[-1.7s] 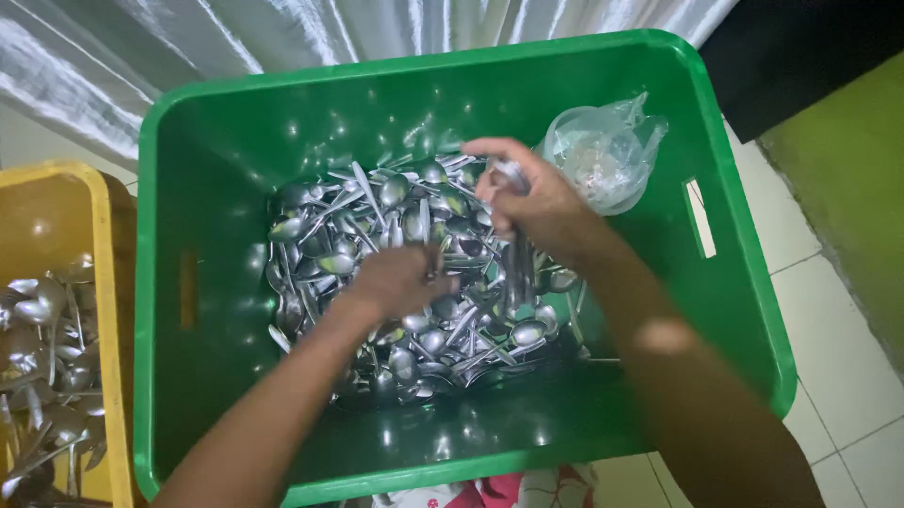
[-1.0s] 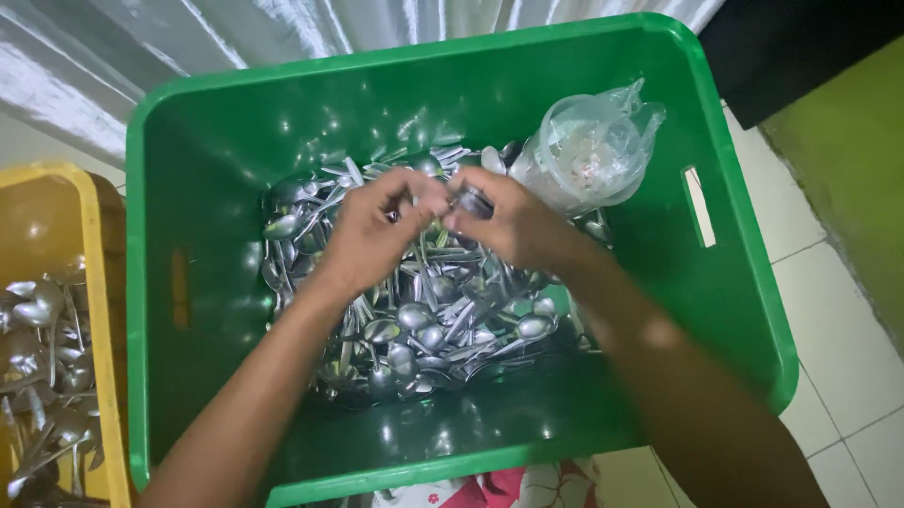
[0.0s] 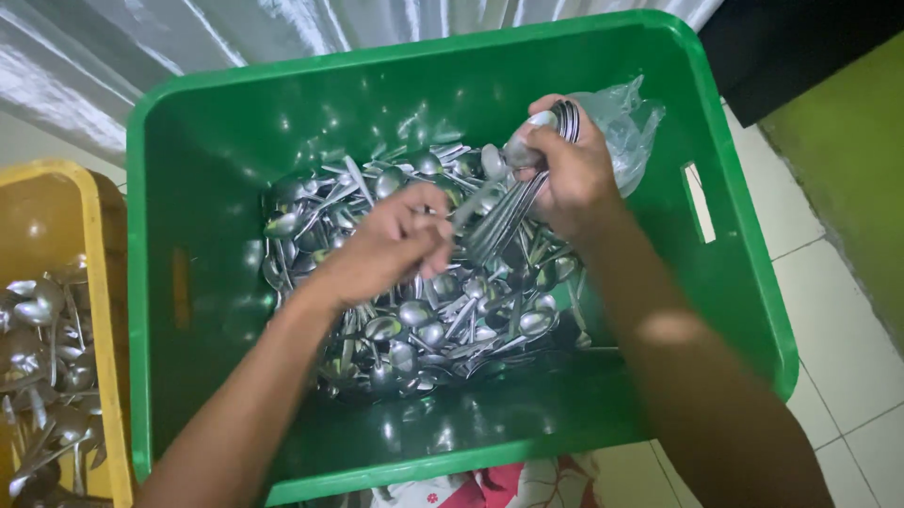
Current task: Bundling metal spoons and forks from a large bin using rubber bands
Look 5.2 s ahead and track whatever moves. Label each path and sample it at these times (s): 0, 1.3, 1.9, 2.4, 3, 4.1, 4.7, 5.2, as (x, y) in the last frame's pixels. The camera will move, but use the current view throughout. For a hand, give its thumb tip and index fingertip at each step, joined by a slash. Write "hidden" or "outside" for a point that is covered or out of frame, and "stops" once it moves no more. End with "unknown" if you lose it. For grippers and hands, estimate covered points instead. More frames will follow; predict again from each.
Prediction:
bunch of metal spoons: (525, 183) (489, 228) (517, 210) (516, 188) (522, 208) (526, 205) (522, 198) (536, 183)
left hand: (441, 229)/(456, 214) (415, 150)/(424, 151) (409, 254)/(406, 260) (438, 231)/(429, 234) (419, 230)/(409, 230) (411, 270)/(416, 240) (376, 159)/(369, 163) (384, 262)/(396, 239)
right hand: (525, 132)/(533, 106) (450, 198)/(451, 157) (475, 169)/(487, 152) (525, 143)/(523, 101) (506, 132)/(508, 137) (533, 153)/(542, 123) (508, 121)/(531, 126) (556, 140)/(576, 94)

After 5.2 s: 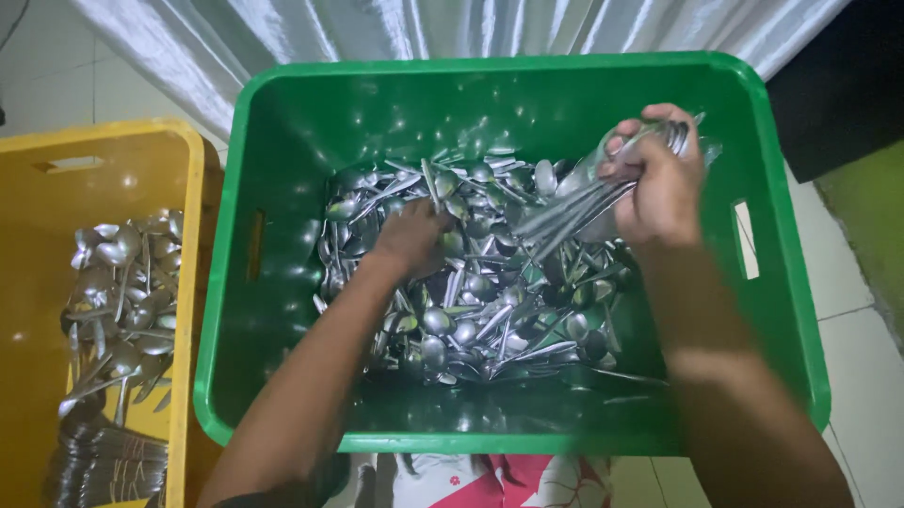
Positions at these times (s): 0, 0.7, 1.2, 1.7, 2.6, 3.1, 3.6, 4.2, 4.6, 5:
bunch of metal spoons: (600, 190) (586, 208) (600, 199) (586, 202) (583, 212) (595, 182) (601, 200) (597, 184) (585, 193) (583, 201)
left hand: (433, 248)/(447, 227) (432, 179)/(438, 171) (483, 244)/(474, 234) (485, 203)/(488, 204) (459, 193)/(454, 193) (519, 244)/(514, 245) (482, 262)/(465, 264) (464, 176)/(446, 224) (389, 290)/(392, 258) (361, 295)/(361, 291)
right hand: (628, 151)/(655, 109) (572, 138)/(590, 141) (633, 132)/(647, 114) (570, 145)/(593, 120) (564, 162)/(578, 147) (620, 132)/(640, 107) (603, 129)/(616, 113) (635, 120)/(648, 101) (589, 133)/(612, 94) (581, 128)/(592, 112)

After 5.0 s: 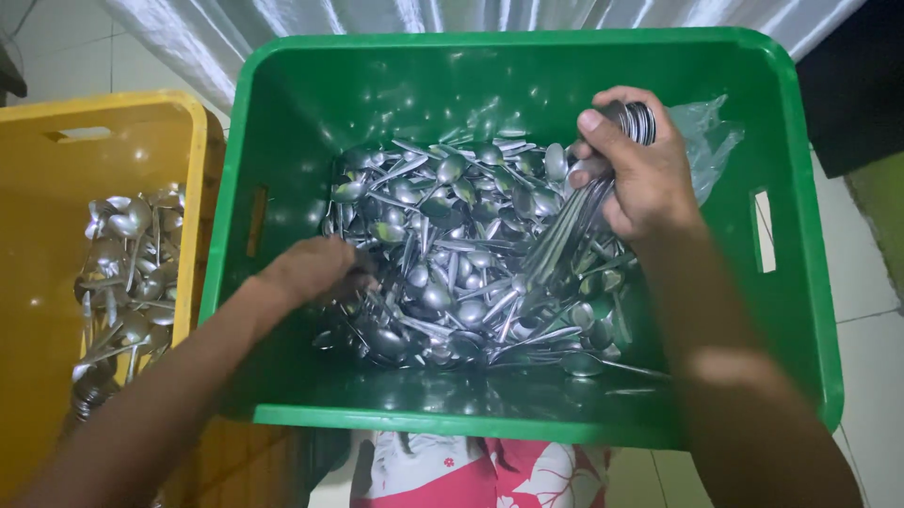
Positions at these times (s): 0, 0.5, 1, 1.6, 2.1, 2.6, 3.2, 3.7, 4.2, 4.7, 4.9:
bunch of metal spoons: (590, 193) (545, 226) (572, 201) (550, 215) (620, 171) (606, 194) (546, 237) (572, 206) (556, 223) (555, 234) (515, 269)
left hand: (365, 285)/(365, 281) (400, 246)/(426, 202) (407, 264)/(383, 273) (414, 167)/(404, 161) (435, 193)/(420, 195) (384, 151)/(377, 148) (512, 177)/(517, 171) (452, 213)/(452, 216) (519, 167)/(544, 83) (432, 463)/(438, 456) outside/(552, 404)
right hand: (591, 118)/(603, 101) (531, 149)/(549, 148) (585, 151)/(605, 97) (529, 151)/(552, 143) (673, 103)/(689, 76) (599, 125)/(625, 97) (537, 181)/(540, 147) (571, 138)/(581, 115) (506, 217)/(552, 115) (705, 185)/(725, 185) (620, 245)/(605, 220)

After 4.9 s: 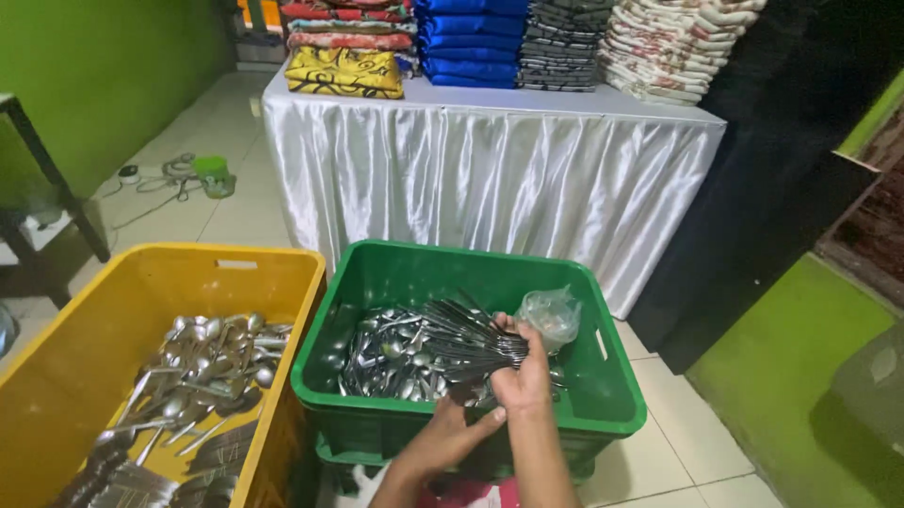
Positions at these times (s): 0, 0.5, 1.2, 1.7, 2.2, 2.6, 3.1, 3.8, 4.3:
bunch of metal spoons: (477, 341) (442, 341) (459, 352) (462, 361) stops
left hand: (499, 416)/(495, 374) (455, 337)/(472, 333) (468, 346)/(491, 356) (473, 363)/(474, 358) (472, 361)/(473, 346) (472, 365)/(474, 358) (471, 364)/(469, 356) (467, 364)/(466, 366) (463, 362)/(467, 369)
right hand: (520, 328)/(514, 319) (490, 355)/(483, 354) (472, 374)/(469, 389) (474, 385)/(467, 373) (483, 382)/(475, 378) (486, 380)/(475, 378) (477, 385)/(475, 375) (469, 387)/(463, 389) (473, 387)/(465, 388)

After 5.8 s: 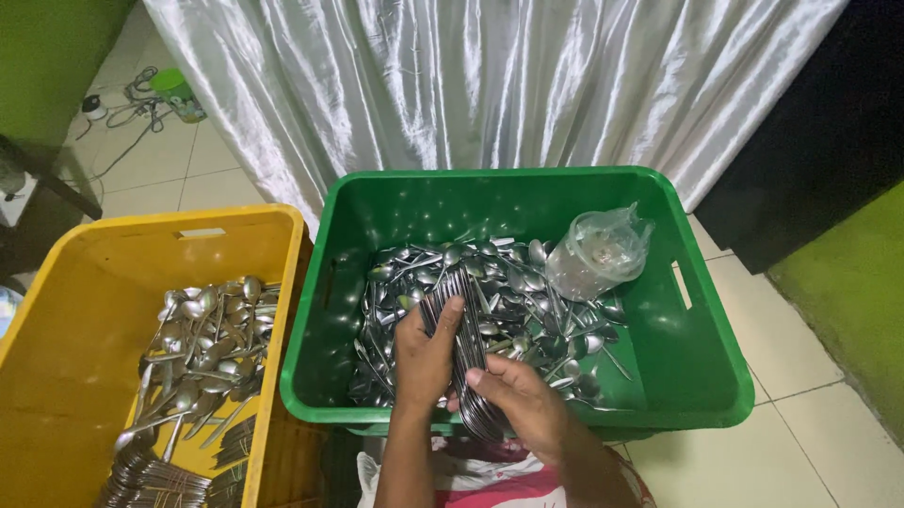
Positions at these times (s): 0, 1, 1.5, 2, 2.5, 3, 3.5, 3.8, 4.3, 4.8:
bunch of metal spoons: (463, 346) (483, 346) (491, 336) (482, 340) (484, 341) (483, 336) (495, 335) (491, 334) (478, 343) (494, 332)
left hand: (456, 303)/(459, 328) (469, 322)/(477, 330) (474, 337)/(473, 318) (463, 328)/(464, 322) (473, 328)/(469, 318) (477, 335)/(471, 306) (475, 337)/(472, 321) (476, 328)/(470, 322) (476, 322)/(464, 314) (463, 319)/(474, 313)
right hand: (478, 375)/(455, 380) (483, 385)/(465, 382) (497, 364)/(478, 367) (495, 387)/(473, 374) (496, 389)/(478, 367) (492, 383)/(489, 370) (497, 372)/(494, 356) (493, 370)/(489, 361) (478, 397)/(477, 383) (495, 373)/(478, 360)

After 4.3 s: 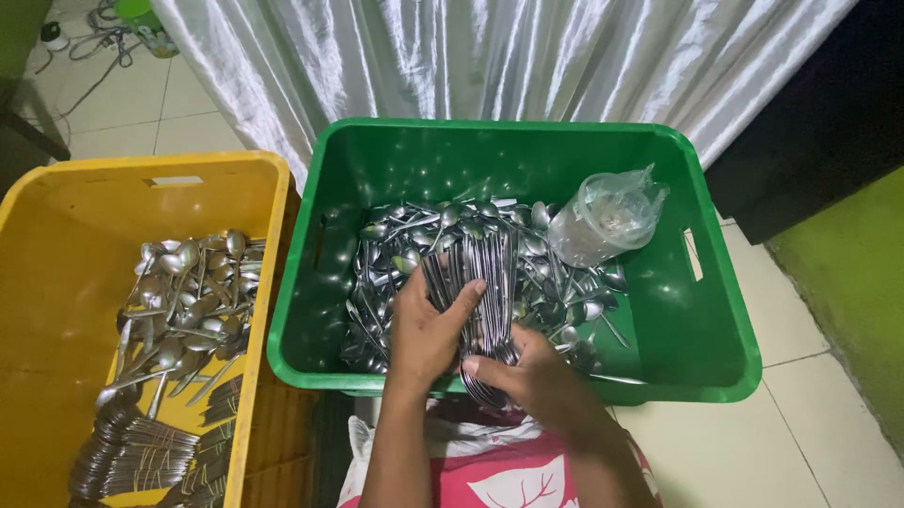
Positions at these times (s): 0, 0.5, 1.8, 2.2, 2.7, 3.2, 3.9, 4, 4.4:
bunch of metal spoons: (480, 310) (498, 300) (497, 302) (498, 301) (499, 300) (499, 299) (493, 302) (492, 300) (477, 317)
left hand: (479, 289)/(466, 279) (466, 286)/(477, 278) (475, 301)/(479, 275) (474, 298)/(477, 280) (480, 302)/(480, 276) (479, 298)/(474, 284) (475, 295)/(466, 275) (475, 295)/(473, 285) (488, 306)/(496, 316)
right hand: (478, 366)/(476, 351) (497, 342)/(479, 328) (503, 344)/(480, 335) (500, 343)/(481, 331) (494, 342)/(487, 334) (485, 330)/(490, 340) (467, 362)/(482, 343) (482, 362)/(479, 339) (473, 363)/(466, 370)

